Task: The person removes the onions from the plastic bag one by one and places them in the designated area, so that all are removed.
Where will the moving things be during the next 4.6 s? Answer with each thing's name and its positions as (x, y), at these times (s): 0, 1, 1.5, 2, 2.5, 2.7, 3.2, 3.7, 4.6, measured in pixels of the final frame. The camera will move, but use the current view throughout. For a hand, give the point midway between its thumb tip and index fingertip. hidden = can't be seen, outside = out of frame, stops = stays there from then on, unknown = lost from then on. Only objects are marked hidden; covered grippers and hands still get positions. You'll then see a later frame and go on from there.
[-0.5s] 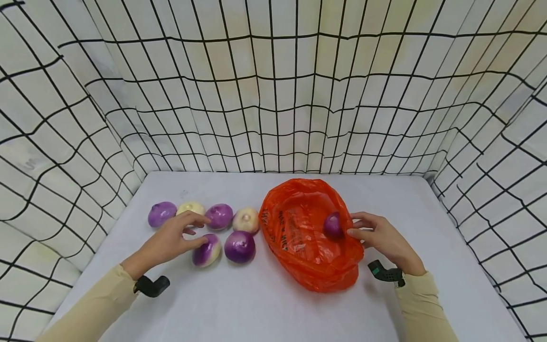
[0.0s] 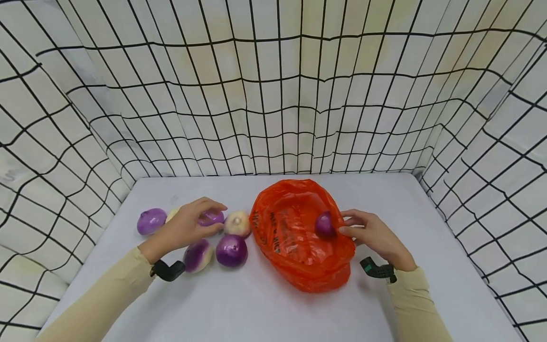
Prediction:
purple onion: (326, 225) (326, 225) (326, 225) (326, 225) (328, 221) (328, 220) (327, 222) (324, 222) (307, 215)
left hand: (215, 218) (286, 211) (310, 214) (319, 217) (323, 219) (324, 218) (322, 220) (318, 219) (297, 214)
right hand: (326, 223) (327, 221) (331, 218) (334, 216) (335, 216) (336, 215) (335, 216) (332, 217) (329, 220)

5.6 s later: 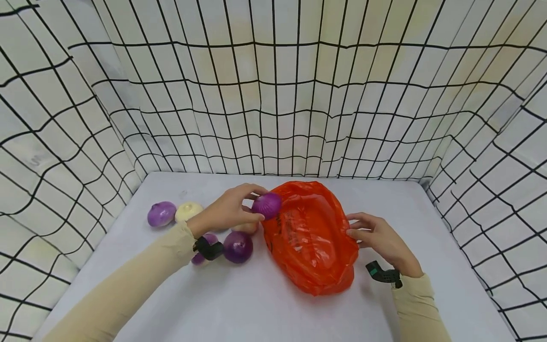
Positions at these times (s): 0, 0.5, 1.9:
purple onion: (267, 206) (240, 208) (182, 228)
left hand: (256, 205) (229, 208) (172, 229)

